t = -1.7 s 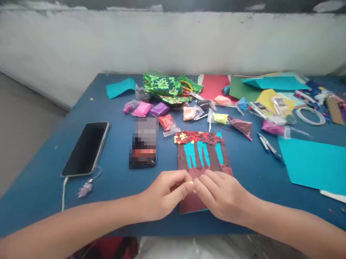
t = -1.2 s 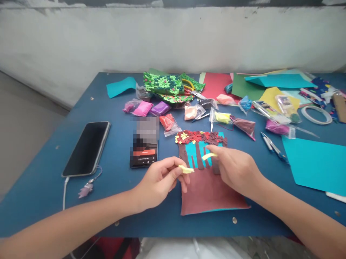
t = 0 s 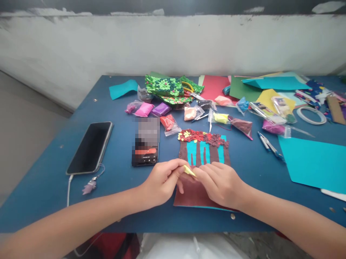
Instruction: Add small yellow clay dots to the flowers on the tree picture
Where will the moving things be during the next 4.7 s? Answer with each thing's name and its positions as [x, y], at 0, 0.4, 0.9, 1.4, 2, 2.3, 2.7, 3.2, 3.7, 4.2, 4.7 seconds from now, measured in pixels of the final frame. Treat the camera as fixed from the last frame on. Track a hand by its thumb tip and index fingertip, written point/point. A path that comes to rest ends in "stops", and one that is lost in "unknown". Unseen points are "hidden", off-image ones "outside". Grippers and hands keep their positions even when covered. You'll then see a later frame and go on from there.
clay tree picture: [204, 166] [204, 166] [204, 166] [204, 166] [204, 166] [204, 166] [204, 166] [204, 171] [203, 177] stops
yellow clay lump: [189, 172] [190, 181] [183, 177] [183, 173] [184, 168] hidden hidden hidden hidden hidden hidden
small yellow clay piece: hidden hidden hidden hidden hidden hidden hidden hidden hidden [210, 166] [203, 188]
left hand: [190, 166]/[192, 173] [198, 181]/[208, 185] [197, 179]/[199, 188] [197, 184]/[202, 190] [180, 164]/[187, 175] [187, 185]/[173, 189] [181, 174]/[190, 170] [191, 188]/[189, 173] [190, 191]/[188, 182] [189, 192]/[183, 196] [189, 187]/[201, 186]
right hand: [199, 176]/[194, 173] [198, 183]/[189, 169] [205, 192]/[191, 178] [205, 195]/[196, 191] [217, 160]/[215, 167] [221, 151]/[212, 146] [221, 152]/[212, 146] [213, 153]/[215, 157] [213, 158]/[221, 171] [206, 166]/[210, 161] [200, 185]/[214, 187]

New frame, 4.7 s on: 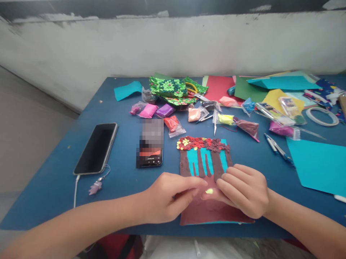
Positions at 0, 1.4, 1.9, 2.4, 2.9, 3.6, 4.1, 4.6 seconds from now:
small yellow clay piece: [209, 191] [200, 187] [201, 186] [200, 184] [199, 184] [221, 140] [222, 140] hidden
left hand: [196, 190]/[207, 189] [199, 183]/[198, 190] [202, 184]/[198, 189] [197, 176]/[197, 185] [199, 183]/[198, 188] [201, 205]/[201, 186] [198, 203]/[197, 185] [198, 201]/[197, 185]
right hand: [206, 188]/[220, 190] [217, 198]/[208, 189] [215, 201]/[204, 189] [216, 200]/[204, 188] [214, 203]/[201, 189] [226, 139]/[223, 141] [222, 141]/[224, 142] [221, 143]/[223, 145]

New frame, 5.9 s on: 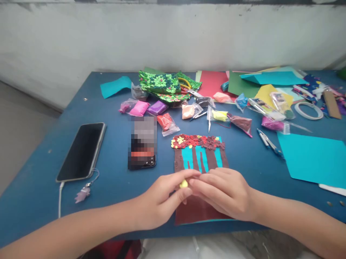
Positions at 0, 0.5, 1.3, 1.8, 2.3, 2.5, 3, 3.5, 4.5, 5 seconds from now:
yellow clay lump: [184, 184] [187, 192] hidden hidden hidden [184, 181] [191, 191] [193, 197] [182, 195] [182, 186]
left hand: [190, 188]/[201, 176] [192, 196]/[197, 202] [184, 186]/[192, 189] [185, 189]/[190, 187] [185, 188]/[196, 182] [187, 182]/[191, 187] [195, 193]/[196, 204] [194, 202]/[190, 211] [188, 194]/[180, 206] [185, 186]/[196, 192]
right hand: [198, 194]/[192, 187] [200, 201]/[192, 196] [220, 156]/[215, 156] [227, 135]/[235, 142] [227, 133]/[233, 138] [218, 156]/[228, 164] [200, 202]/[195, 202] [195, 202]/[203, 205] [214, 180]/[210, 175] [213, 175]/[212, 174]

